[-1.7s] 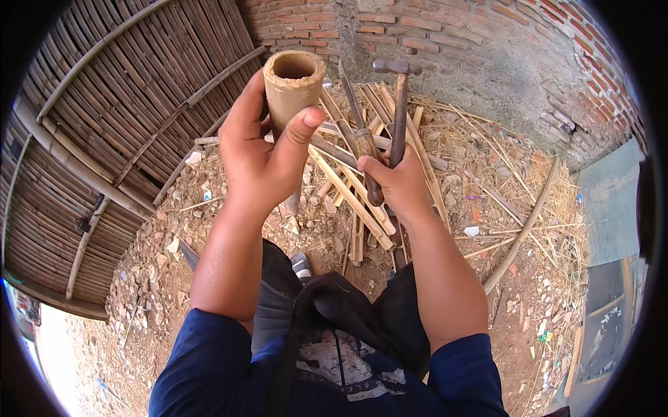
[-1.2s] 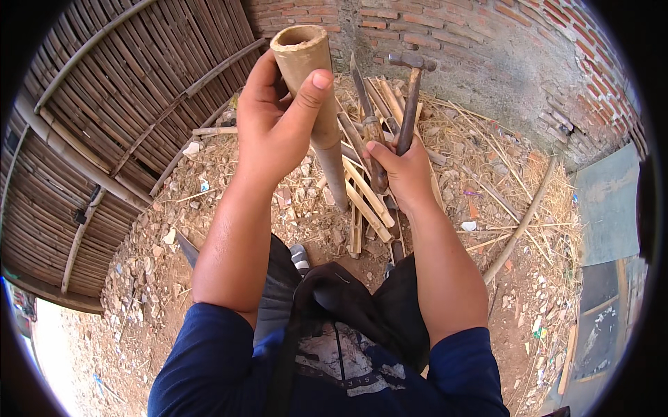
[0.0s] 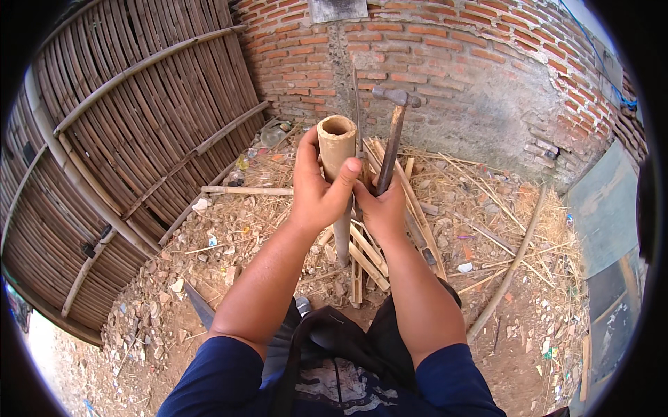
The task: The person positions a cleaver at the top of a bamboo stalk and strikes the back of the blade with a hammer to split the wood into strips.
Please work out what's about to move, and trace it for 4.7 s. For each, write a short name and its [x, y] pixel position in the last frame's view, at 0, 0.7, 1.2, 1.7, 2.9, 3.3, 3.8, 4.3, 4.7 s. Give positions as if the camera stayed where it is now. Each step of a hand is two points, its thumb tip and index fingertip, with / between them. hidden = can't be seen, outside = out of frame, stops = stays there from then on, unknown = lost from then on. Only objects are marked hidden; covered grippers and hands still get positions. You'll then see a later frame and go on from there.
hollow bamboo stalk: [339, 182] [358, 186] [366, 179] [354, 171] [342, 160] [300, 158] [297, 162] [294, 167] [286, 174]
wooden-handled cleaver: [359, 141] [345, 109] [329, 111] [315, 112] [253, 118] [256, 109] [253, 113] [244, 120] [234, 120]
ball-peen hammer: [395, 138] [402, 127] [396, 119] [423, 142] [407, 127] [370, 123] [374, 132] [370, 133] [358, 124]
left hand: [359, 162]/[326, 127] [380, 185]/[356, 158] [386, 176]/[373, 148] [372, 159]/[361, 133] [247, 193]/[228, 153] [229, 179]/[222, 154] [224, 175]/[217, 160] [213, 170]/[205, 148] [205, 167]/[197, 136]
right hand: [353, 182]/[372, 180] [357, 166]/[371, 170] [363, 155]/[361, 153] [369, 180]/[381, 179] [337, 149]/[358, 140] [300, 154]/[325, 143] [301, 159]/[325, 150] stops

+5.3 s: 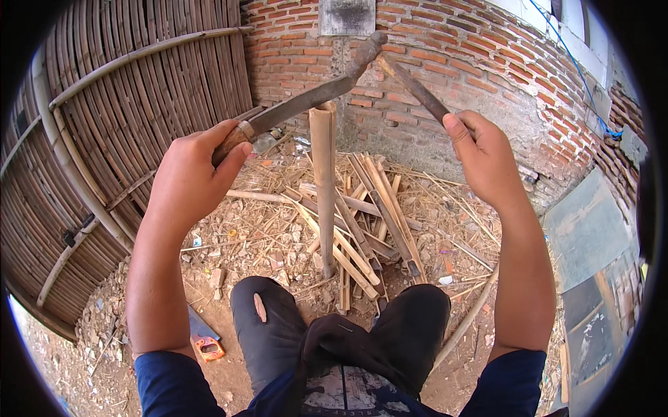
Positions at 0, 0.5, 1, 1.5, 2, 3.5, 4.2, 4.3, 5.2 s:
wooden-handled cleaver: [282, 113] [282, 115] [283, 118] [283, 121] [282, 123] [276, 125] stops
ball-peen hammer: [412, 85] [450, 26] [414, 35] [387, 90] [390, 68] [380, 92] [416, 48] [395, 58] [331, 111]
left hand: [244, 147]/[230, 125] [245, 154]/[231, 129] [249, 159]/[235, 133] [250, 162]/[234, 137] [250, 163]/[234, 138] [245, 159]/[232, 144] [249, 158]/[234, 147] [250, 158]/[236, 146] [252, 162]/[223, 167]
right hand: [446, 118]/[449, 130] [459, 58]/[461, 77] [428, 75]/[437, 97] [411, 102]/[425, 116] [424, 83]/[441, 100] [412, 99]/[430, 116] [428, 77]/[433, 97] [411, 87]/[422, 101] [361, 142]/[384, 148]

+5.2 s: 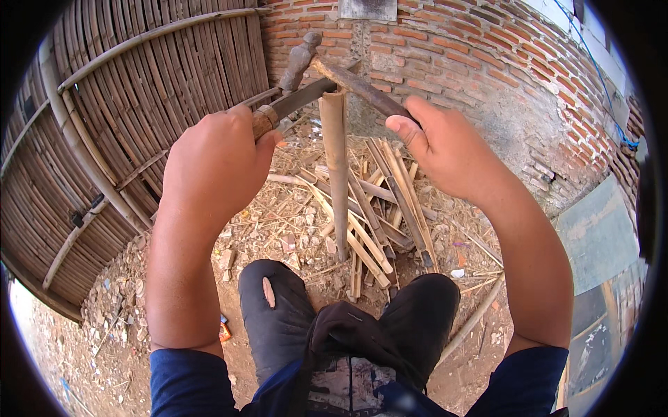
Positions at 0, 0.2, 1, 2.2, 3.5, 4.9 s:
wooden-handled cleaver: [297, 99] [296, 99] [286, 100] [291, 100] [294, 102] [308, 110]
ball-peen hammer: [357, 85] [389, 20] [350, 65] [400, 40] [398, 48] [412, 55]
left hand: [269, 137]/[236, 142] [268, 144]/[234, 143] [251, 146]/[227, 138] [251, 152]/[231, 144] [245, 153]/[233, 145] [245, 154]/[235, 140]
right hand: [390, 120]/[412, 129] [426, 55]/[440, 75] [395, 84]/[419, 93] [423, 71]/[436, 85] [428, 71]/[441, 90] [443, 77]/[459, 89]

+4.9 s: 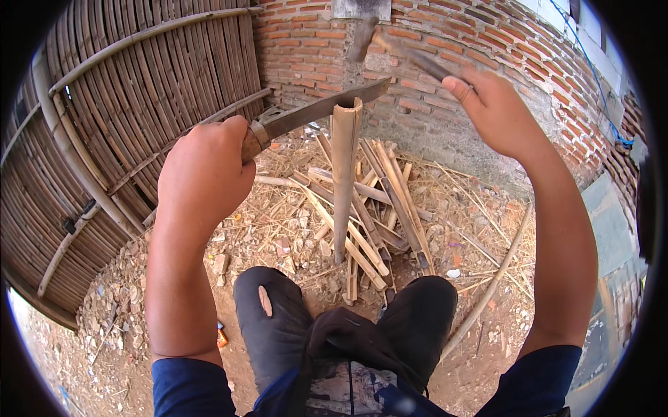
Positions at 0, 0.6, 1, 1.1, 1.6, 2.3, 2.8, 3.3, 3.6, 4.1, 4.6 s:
hollow bamboo stalk: [343, 175] [343, 175] [343, 175] [343, 175] [343, 175] [303, 177] [307, 177] [302, 177] [302, 174] [342, 179] [365, 177]
wooden-handled cleaver: [306, 115] [305, 112] [302, 113] [298, 112] [295, 113] [237, 84] [232, 88] [196, 85] [195, 87] [312, 123] [346, 125]
ball-peen hammer: [414, 57] [450, 34] [469, 24] [414, 87] [408, 86] [468, 80] [471, 131] [482, 151] [482, 168] [492, 161] [461, 151]
left hand: [240, 161]/[229, 147] [240, 159]/[229, 144] [240, 159]/[229, 143] [238, 158]/[226, 143] [235, 159]/[223, 144] [200, 126]/[172, 115] [203, 129]/[178, 99] [190, 121]/[162, 92] [186, 118]/[161, 100] [260, 156]/[229, 143] [290, 156]/[260, 139]
right hand: [447, 82]/[461, 94] [463, 85]/[465, 96] [472, 70]/[476, 89] [448, 100]/[462, 115] [442, 111]/[454, 116] [489, 115]/[488, 133] [494, 168]/[489, 181] [498, 186]/[488, 199] [496, 203]/[484, 216] [497, 212]/[483, 215] [476, 207]/[472, 198]

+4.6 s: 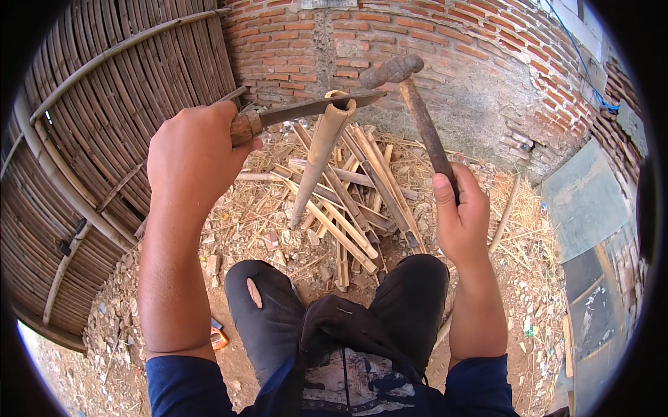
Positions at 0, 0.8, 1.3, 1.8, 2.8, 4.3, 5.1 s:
hollow bamboo stalk: [318, 156] [310, 163] [305, 158] [308, 156] [303, 156] [303, 157] [311, 158]
wooden-handled cleaver: [301, 109] [301, 117] [296, 110] [301, 111] [297, 113] [297, 117] [311, 121]
ball-peen hammer: [423, 120] [355, 142] [408, 124] [414, 108] [443, 76] [465, 110] [499, 94]
left hand: [250, 147]/[220, 135] [263, 148]/[233, 143] [247, 145]/[223, 139] [247, 144]/[228, 136] [234, 142]/[229, 136] [231, 148]/[228, 142] [246, 154]/[249, 149]
right hand: [444, 174]/[442, 167] [387, 183]/[396, 175] [430, 158]/[434, 162] [429, 144]/[436, 152] [443, 132]/[445, 138] [436, 159]/[441, 162] [477, 149]/[469, 154]

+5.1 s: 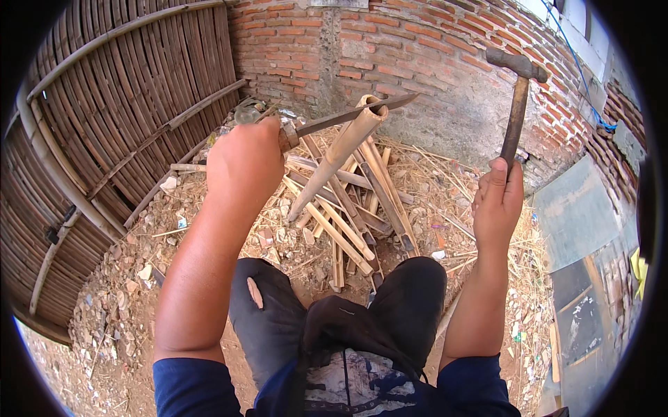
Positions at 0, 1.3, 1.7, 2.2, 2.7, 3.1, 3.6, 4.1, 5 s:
hollow bamboo stalk: [334, 156] [348, 158] stops
wooden-handled cleaver: [334, 119] [347, 123] [346, 124] [346, 127] [346, 128] [344, 130] stops
ball-peen hammer: [517, 113] [498, 108] [491, 113] [513, 119] [517, 127] [522, 124] [489, 138] [427, 153] [430, 153]
left hand: [264, 146]/[266, 142] [281, 145]/[275, 138] [278, 148]/[274, 141] [278, 152]/[273, 142] [278, 149]/[276, 141] [273, 154]/[270, 145] [270, 153]/[270, 141] stops
right hand: [493, 162]/[483, 165] [484, 158]/[481, 165] [484, 161]/[483, 165] [490, 164]/[485, 169] [479, 170]/[475, 174] [483, 167]/[479, 173] [456, 179]/[458, 185] [448, 180]/[450, 188] [429, 187]/[432, 191]

